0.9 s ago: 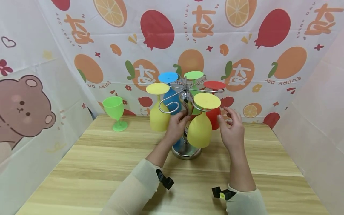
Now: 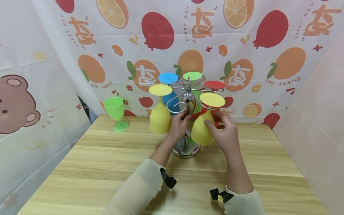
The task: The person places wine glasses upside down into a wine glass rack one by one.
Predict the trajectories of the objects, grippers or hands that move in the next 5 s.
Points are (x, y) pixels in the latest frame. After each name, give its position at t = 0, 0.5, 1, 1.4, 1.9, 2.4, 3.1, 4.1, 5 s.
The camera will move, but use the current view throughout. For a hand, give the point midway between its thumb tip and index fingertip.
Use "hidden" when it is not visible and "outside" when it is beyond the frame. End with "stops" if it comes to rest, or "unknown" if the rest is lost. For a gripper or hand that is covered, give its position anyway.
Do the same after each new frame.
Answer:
green plastic wine glass: (116, 112) (116, 112) (116, 112) (116, 112) (116, 112) (116, 112) (120, 113) (120, 115) (128, 126)
yellow plastic wine glass: (205, 122) (212, 127) (212, 128) (209, 125) (208, 124) stops
left hand: (182, 114) (182, 116) (178, 134) (136, 138) (111, 107) (113, 99) (115, 101) (112, 101) (115, 111)

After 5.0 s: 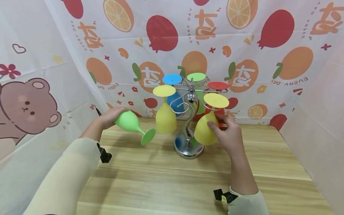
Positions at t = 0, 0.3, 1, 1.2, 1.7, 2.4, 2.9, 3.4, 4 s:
green plastic wine glass: (133, 124) (130, 125) (135, 117) (137, 113) (137, 111) (153, 118) (170, 124) (177, 125) (186, 124)
left hand: (121, 110) (117, 112) (121, 109) (123, 108) (126, 110) (143, 116) (153, 122) (159, 123) (162, 121)

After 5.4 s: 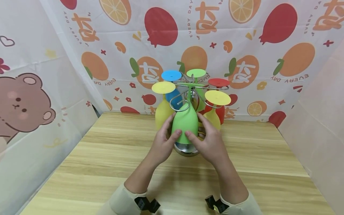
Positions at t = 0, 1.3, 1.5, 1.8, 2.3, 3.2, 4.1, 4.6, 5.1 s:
left hand: (170, 120) (165, 123) (165, 124) (165, 124) (166, 126) (168, 126) stops
right hand: (182, 122) (175, 126) (175, 126) (175, 126) stops

